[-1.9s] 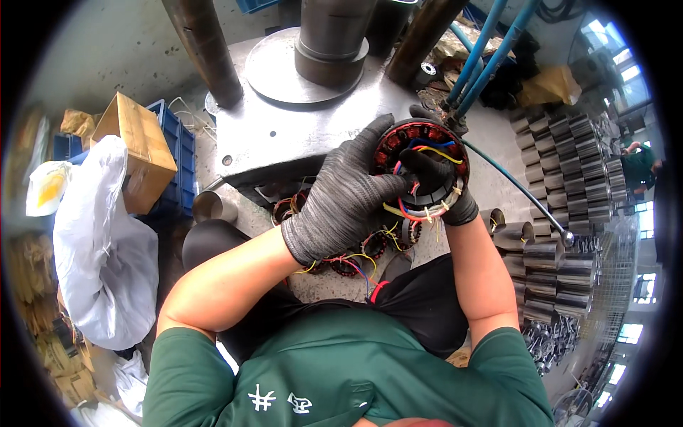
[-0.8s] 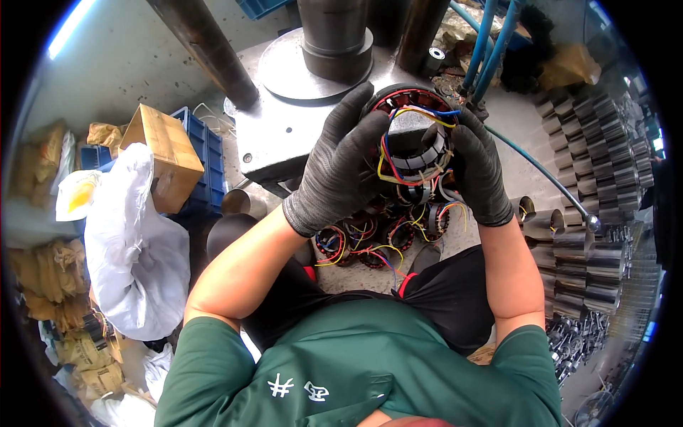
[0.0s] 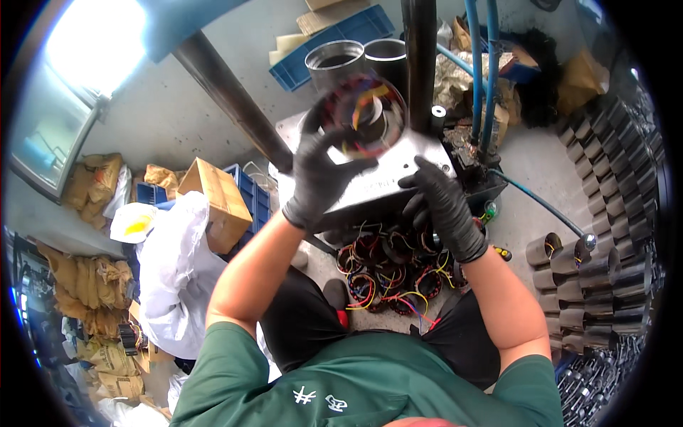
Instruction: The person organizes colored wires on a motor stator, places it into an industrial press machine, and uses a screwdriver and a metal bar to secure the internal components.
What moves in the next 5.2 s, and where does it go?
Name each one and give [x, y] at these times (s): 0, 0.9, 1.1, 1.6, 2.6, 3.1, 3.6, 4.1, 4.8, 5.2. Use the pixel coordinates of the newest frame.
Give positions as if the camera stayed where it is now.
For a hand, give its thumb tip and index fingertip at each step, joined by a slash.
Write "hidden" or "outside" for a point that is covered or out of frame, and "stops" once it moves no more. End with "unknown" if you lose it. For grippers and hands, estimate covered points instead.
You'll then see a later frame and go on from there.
motor stator with red coils and colored wires: [363, 116] [331, 39] [334, 40] [334, 43] [338, 42] [338, 42] [338, 42] [338, 42] hidden hidden
shiny steel motor sleeve: hidden hidden hidden hidden hidden [292, 248] [205, 213] [267, 37] [323, 12] [329, 13]
blue press lever with chrome knob: [542, 202] [542, 202] [542, 202] [542, 202] [551, 188] [548, 151] [539, 151] [531, 151] [543, 167] [540, 168]
left hand: [378, 160]/[361, 136] [336, 63]/[328, 53] [342, 64]/[330, 53] [343, 65]/[327, 52] [295, 284]/[286, 272] [297, 263]/[288, 261] [179, 236]/[182, 240] [222, 56]/[219, 61] outside outside
right hand: [421, 171]/[413, 162] [379, 219]/[380, 198] [381, 220]/[381, 204] [387, 243]/[386, 223] [599, 220]/[608, 206] [586, 115]/[596, 116] [572, 116]/[591, 117] [569, 118]/[584, 116] [590, 129]/[587, 129] [587, 129]/[584, 130]

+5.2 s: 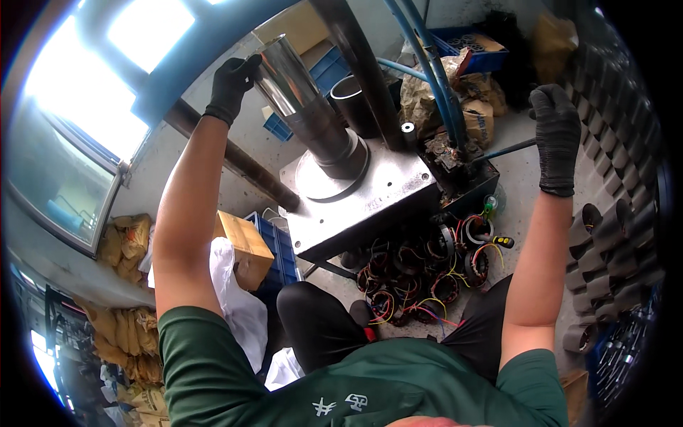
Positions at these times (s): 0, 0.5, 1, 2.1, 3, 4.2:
blue press lever with chrome knob: [511, 148] [510, 154] [508, 186] [515, 197] stops
left hand: [257, 55]/[253, 69] [263, 62]/[256, 67] [341, 171]/[321, 158] [351, 174]/[328, 152] stops
right hand: [534, 91]/[534, 93] [533, 114]/[533, 105] [532, 232]/[527, 221] [540, 245]/[547, 249] [544, 248]/[539, 241] [538, 254]/[540, 254]

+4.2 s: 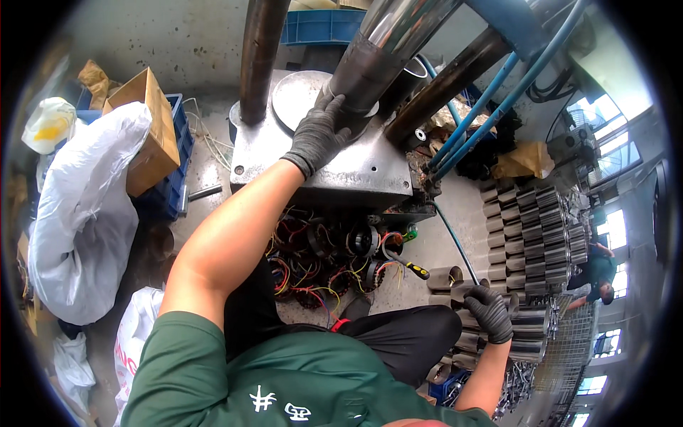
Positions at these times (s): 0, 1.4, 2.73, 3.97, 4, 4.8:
right hand: [467, 301]/[466, 302] [470, 298]/[469, 296] [481, 290]/[475, 282] [483, 287]/[477, 279] [484, 286]/[478, 278] [483, 291]/[475, 285]

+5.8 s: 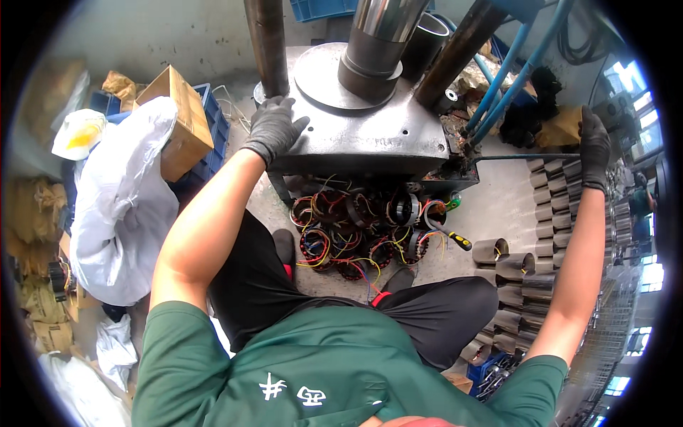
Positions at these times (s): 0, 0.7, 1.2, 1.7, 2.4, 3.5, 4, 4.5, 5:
shiny steel motor sleeve: [388, 17] [388, 17] [388, 17] [388, 17] [388, 17] [441, 40] [433, 183] [425, 168] [453, 221]
dark steel guide cylinder: [375, 53] [375, 53] [375, 53] [375, 53] [375, 53] [378, 52] [414, 119] [395, 105] [398, 122]
blue press lever with chrome knob: [531, 156] [531, 156] [532, 158] [533, 158] [529, 190] [528, 211] stops
left hand: [306, 120]/[291, 101] [345, 138]/[350, 122] [297, 109]/[292, 100] [369, 183]/[378, 165] [404, 230]/[420, 214] [391, 84]/[399, 79] [409, 116]/[403, 93] [428, 96]/[411, 90] [433, 94]/[410, 85]
right hand: [581, 115]/[582, 111] [574, 112]/[580, 120] [574, 115]/[581, 121] [574, 114]/[581, 122] [573, 187]/[575, 190] [432, 64]/[422, 51] [453, 202]/[436, 172] [451, 188]/[442, 181] [471, 231]/[456, 215]

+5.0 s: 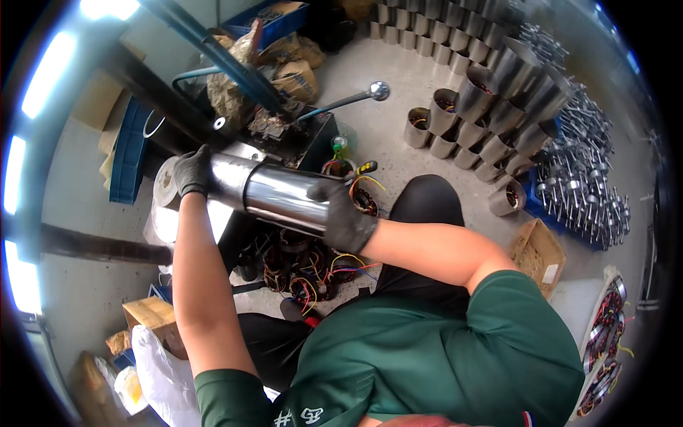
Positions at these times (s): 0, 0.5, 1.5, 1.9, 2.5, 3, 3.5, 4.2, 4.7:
shiny steel motor sleeve: [293, 201] [423, 134] [472, 209] [474, 189] hidden hidden hidden hidden hidden
dark steel guide cylinder: [227, 178] [224, 183] [210, 190] [203, 194] [236, 177] [231, 176] [177, 158] [152, 165] [138, 197]
left hand: [209, 144]/[199, 156] [193, 153]/[184, 164] [179, 154]/[176, 165] [178, 156]/[176, 166] [191, 176]/[180, 170] [216, 191]/[219, 186] [178, 185]/[193, 171] [172, 189]/[177, 191] [152, 227]/[156, 222]
right hand: [312, 187]/[298, 189] [406, 141]/[404, 145] [468, 213]/[468, 209] [478, 179]/[479, 173] [367, 163]/[363, 152] [235, 182]/[238, 176] [194, 189]/[186, 181] [140, 166]/[146, 160] [174, 208]/[161, 205]

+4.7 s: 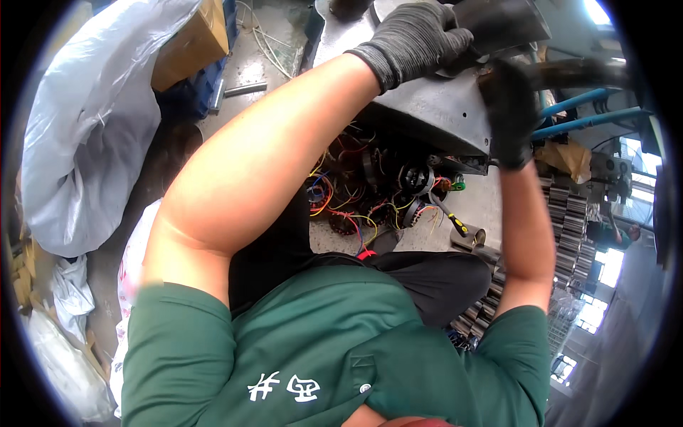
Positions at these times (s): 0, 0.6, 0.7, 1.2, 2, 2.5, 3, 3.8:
dark steel guide cylinder: [499, 23] [495, 37] stops
motor stator with red coils and white insulator: hidden hidden hidden [476, 166] [496, 156] [486, 137] [456, 102] [466, 107]
left hand: [466, 36]/[459, 35] [483, 68]/[462, 60] [486, 70]/[465, 61] [480, 117]/[461, 102] [482, 158]/[476, 136] [475, 147]/[470, 114] [438, 108]/[441, 77] [476, 98]/[497, 86]
right hand: [481, 75]/[489, 59] [369, 166]/[373, 150] [382, 170]/[386, 156] [516, 168]/[503, 150] [523, 174]/[513, 151] [499, 158]/[499, 136] [482, 165]/[479, 154] [433, 188]/[439, 178]

